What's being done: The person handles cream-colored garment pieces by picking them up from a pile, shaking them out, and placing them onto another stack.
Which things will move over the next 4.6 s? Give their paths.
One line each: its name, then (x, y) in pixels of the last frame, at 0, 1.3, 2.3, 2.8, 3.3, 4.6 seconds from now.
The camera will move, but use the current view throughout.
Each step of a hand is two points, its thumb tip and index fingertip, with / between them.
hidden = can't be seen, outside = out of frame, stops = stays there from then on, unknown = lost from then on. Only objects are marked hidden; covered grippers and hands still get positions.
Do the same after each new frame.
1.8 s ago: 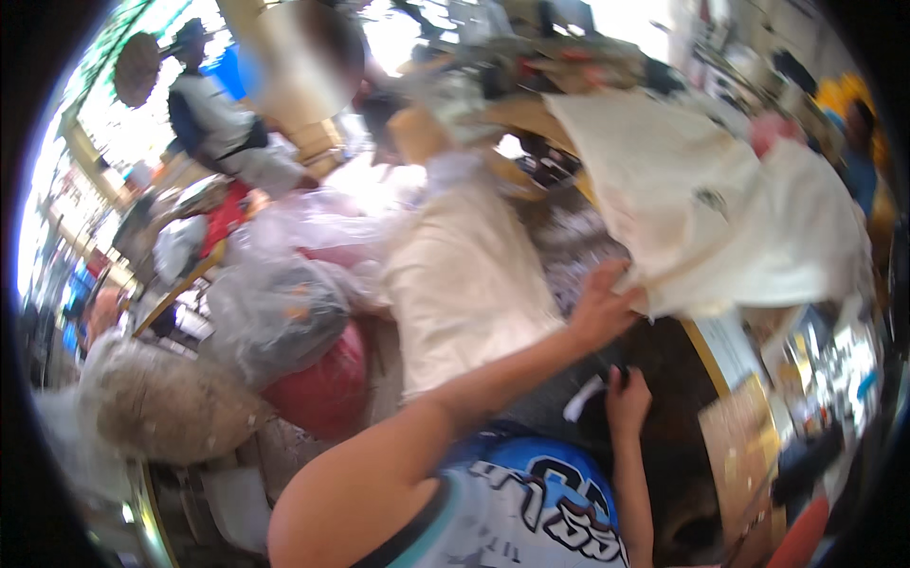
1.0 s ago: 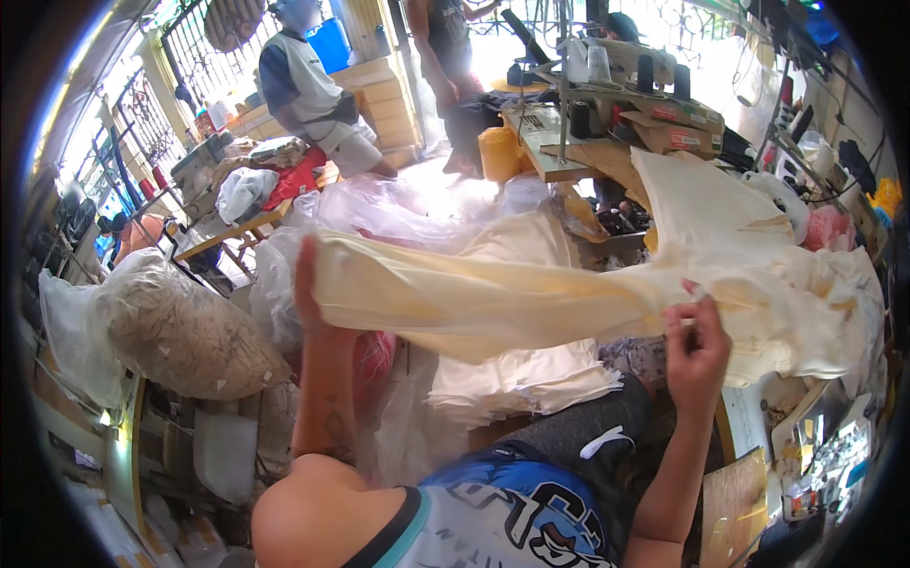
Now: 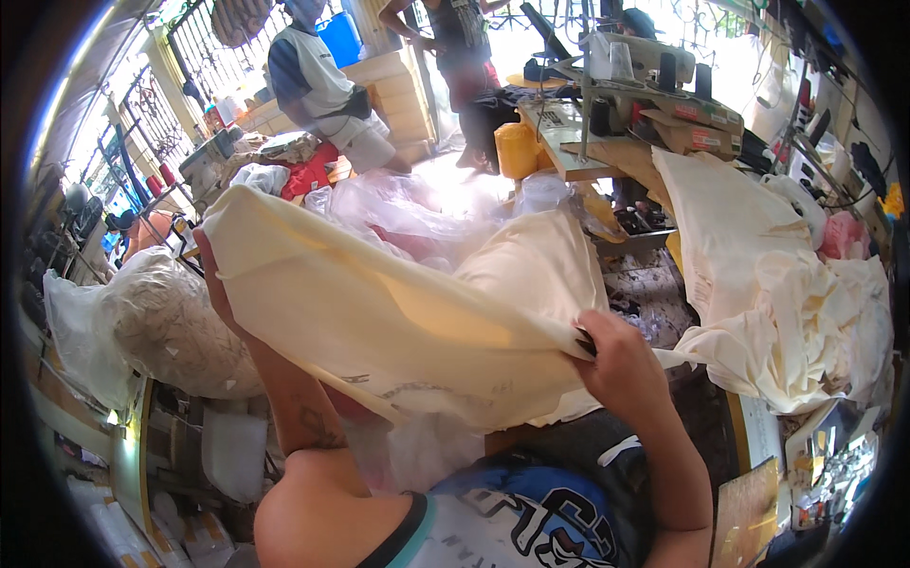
cream T-shirt: (398, 334) (548, 280) (560, 317) (566, 313) (573, 311) hidden
cream T-shirt: (761, 334) (761, 334) (761, 334) (761, 334) (761, 334) (608, 347)
black thread snips: (586, 342) (731, 230) (643, 418) (651, 377) (672, 426) hidden
left hand: (202, 240)/(243, 203) (379, 157)/(390, 154) (633, 369)/(641, 361) (630, 380)/(654, 364) (657, 357)/(660, 345) (427, 179)/(433, 180)
right hand: (583, 344)/(591, 326) (722, 216)/(724, 215) (638, 418)/(643, 424) (639, 386)/(645, 390) (669, 420)/(681, 418) (710, 232)/(711, 230)

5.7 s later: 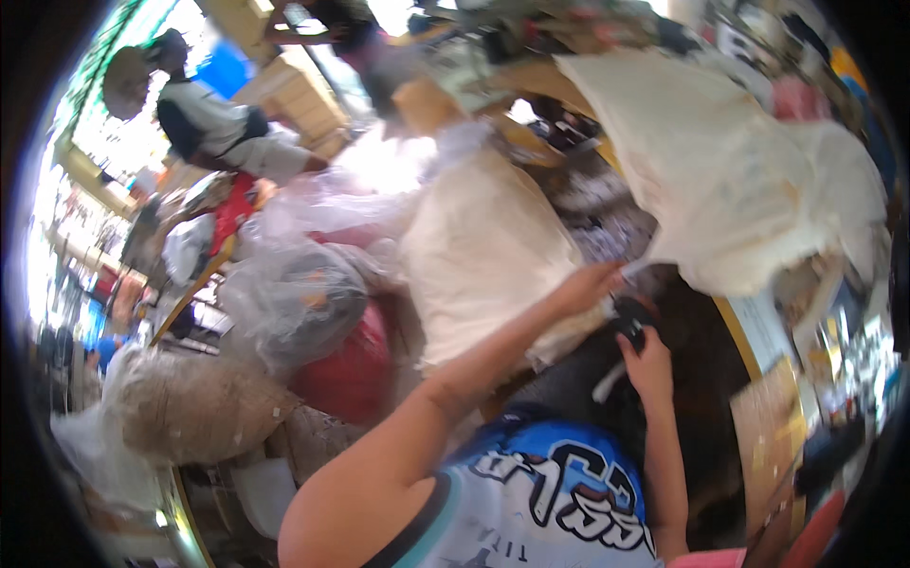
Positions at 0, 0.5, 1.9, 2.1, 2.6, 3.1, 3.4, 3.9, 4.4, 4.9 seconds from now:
cream T-shirt: (739, 213) (739, 213) (517, 281) (447, 329) (467, 271) (494, 236) (491, 250) (520, 258) (528, 255) (541, 240)
black thread snips: (630, 328) (627, 300) (645, 271) (649, 300) (627, 168) (614, 310) (778, 321) (695, 325) (633, 327) (638, 305)
long white fabric strip: hidden hidden (719, 258) (719, 258) (719, 258) (719, 258) (719, 258) (727, 258) (726, 259) (744, 254)
left hand: (611, 278)/(613, 267) (606, 285)/(603, 296) (318, 294)/(346, 266) (222, 304)/(230, 268) (283, 170)/(301, 158) (408, 335)/(400, 336) (555, 291)/(544, 263) (618, 289)/(617, 293) (615, 303)/(626, 300) (612, 313)/(633, 288)
right hand: (624, 334)/(637, 331) (625, 303)/(636, 305) (624, 273)/(642, 264) (626, 315)/(648, 309) (618, 165)/(626, 169) (616, 309)/(615, 304) (763, 301)/(749, 285) (744, 355)/(728, 335) (631, 327)/(640, 329) (628, 321)/(635, 321)

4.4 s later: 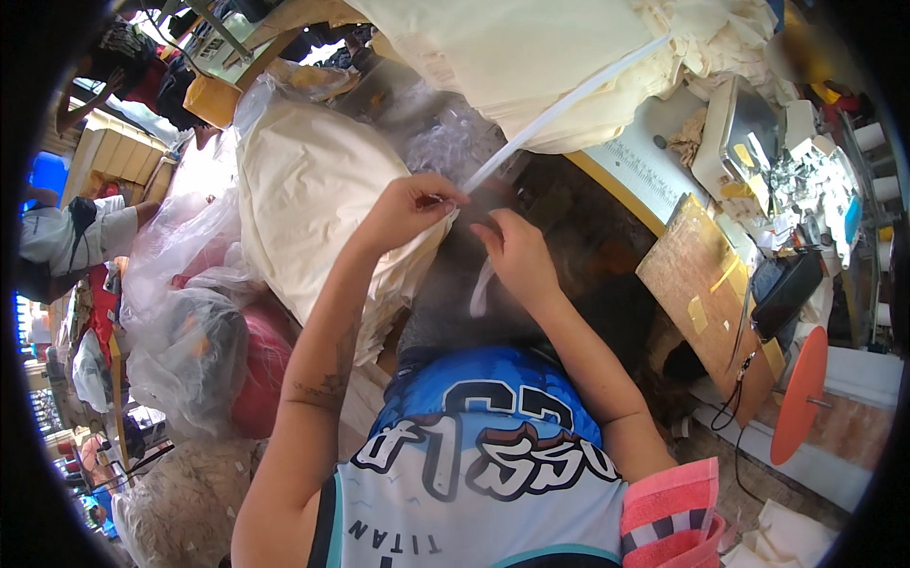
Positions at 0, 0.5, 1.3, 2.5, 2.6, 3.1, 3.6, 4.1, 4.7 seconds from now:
cream T-shirt: (320, 206) (314, 189) (347, 227) (347, 227) (347, 227) (347, 227) (347, 227) (347, 227) hidden
cream T-shirt: hidden hidden (662, 68) (665, 70) (655, 73) (291, 149) (154, 508) (109, 234) (304, 217)
black thread snips: (483, 224) (477, 200) (452, 341) (616, 290) (620, 293) (623, 243) (421, 181) outside (444, 215)
long white fabric strip: (557, 109) (583, 94) (543, 207) (553, 297) (553, 297) hidden hidden hidden hidden
left hand: (451, 206)/(462, 198) (447, 222)/(463, 182) (534, 176)/(540, 188) (590, 130)/(566, 113) (581, 113)/(549, 88) (74, 375)/(63, 344) unknown
right hand: (480, 226)/(494, 222) (472, 222)/(481, 218) (460, 356)/(458, 339) (607, 283)/(614, 285) (608, 282)/(614, 282) (596, 208)/(596, 213) (378, 230)/(414, 204) outside (448, 226)/(434, 215)

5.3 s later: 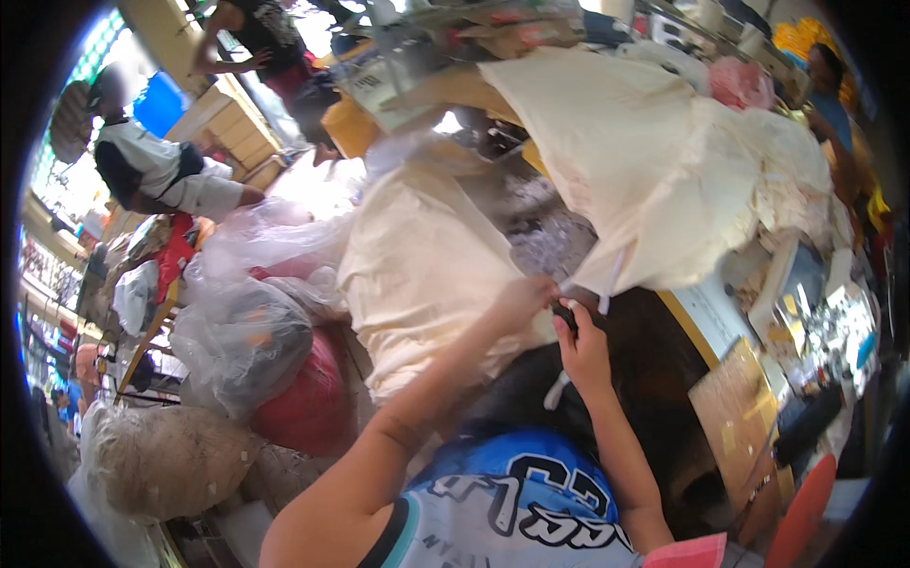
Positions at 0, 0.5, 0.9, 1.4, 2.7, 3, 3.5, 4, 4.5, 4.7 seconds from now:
cream T-shirt: (427, 270) (413, 267) (433, 278) (451, 280) (471, 353) (471, 353) hidden hidden hidden hidden
cream T-shirt: (682, 206) (682, 206) (682, 206) (682, 206) (468, 284) (370, 355) (409, 289) (425, 246) (432, 274) (439, 276)
black thread snips: (564, 314) (560, 301) (559, 317) (572, 315) (703, 263) (720, 235) (573, 111) (574, 243) (567, 321) (569, 315)
left hand: (553, 291)/(553, 295) (553, 310)/(551, 311) (547, 316)/(546, 314) (548, 294)/(544, 284) (232, 323)/(261, 299) (103, 399)/(95, 357) (184, 213)/(208, 199) (320, 351)/(312, 350) (512, 286)/(510, 270) (557, 282)/(559, 282)
right hand: (559, 317)/(566, 300) (564, 313)/(563, 286) (564, 316)/(561, 295) (573, 323)/(582, 299) (672, 251)/(683, 239) (696, 231)/(692, 200) (537, 111)/(536, 119) (530, 302)/(520, 293) (563, 331)/(566, 314) (567, 330)/(575, 310)

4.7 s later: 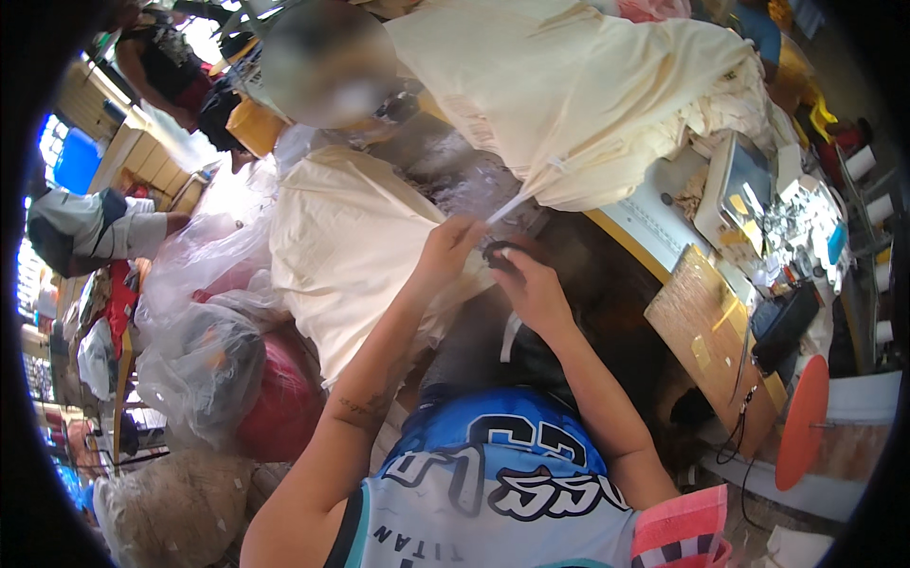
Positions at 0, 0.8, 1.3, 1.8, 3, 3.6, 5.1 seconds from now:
cream T-shirt: (626, 114) (626, 114) (626, 114) (577, 121) (305, 229) (366, 259) (371, 259)
black thread snips: (496, 257) (515, 258) (528, 258) (584, 272) (413, 29) hidden (473, 287)
left hand: (479, 226)/(482, 226) (479, 247)/(480, 255) (473, 243)/(471, 226) (411, 123)/(406, 118) (67, 290)/(76, 267) (298, 337)/(286, 338) (425, 326)/(401, 295)
right hand: (497, 272)/(502, 251) (506, 244)/(502, 224) (523, 268)/(532, 247) (581, 286)/(596, 262) (373, 30)/(374, 44) (477, 254)/(475, 246) (479, 292)/(475, 276)

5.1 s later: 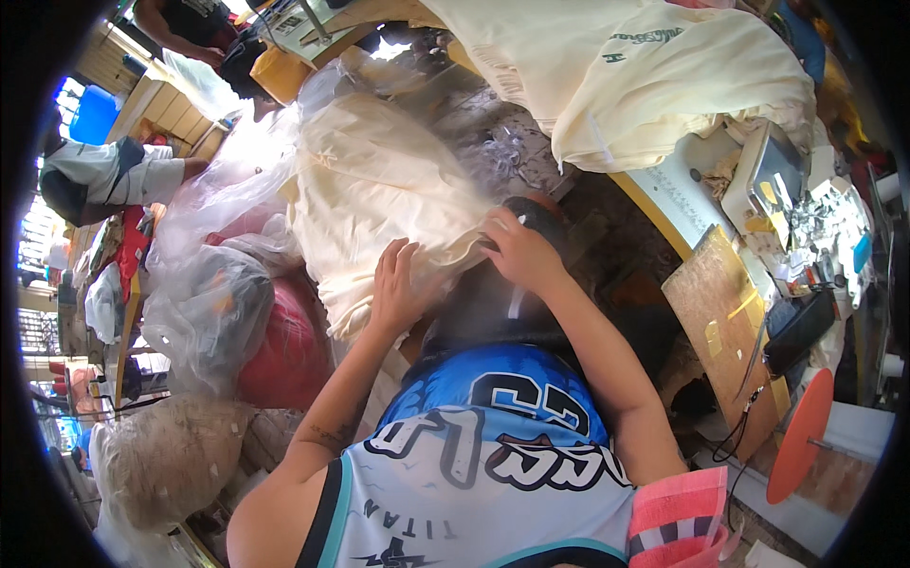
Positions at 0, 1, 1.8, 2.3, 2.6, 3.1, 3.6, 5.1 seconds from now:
cream T-shirt: (384, 199) (380, 217) (301, 133) (358, 185) (354, 190) (364, 177) (379, 212) (380, 216)
cream T-shirt: (668, 92) (668, 92) (668, 92) (668, 92) (668, 92) (668, 92) (668, 92) (653, 107)
black thread snips: (488, 240) (451, 126) hidden hidden hidden hidden hidden (601, 249)
left hand: (435, 276)/(414, 243) (320, 284)/(310, 272) (153, 179)/(147, 166) (336, 299)/(332, 284) (308, 274)/(308, 254) (315, 270)/(307, 250) (342, 332)/(348, 308) (495, 108)/(487, 74)
right hand: (493, 246)/(491, 229) (447, 129)/(454, 124) outside (422, 219)/(411, 212) (398, 186)/(390, 182) (397, 217)/(392, 217) (510, 244)/(496, 238) (590, 251)/(606, 236)

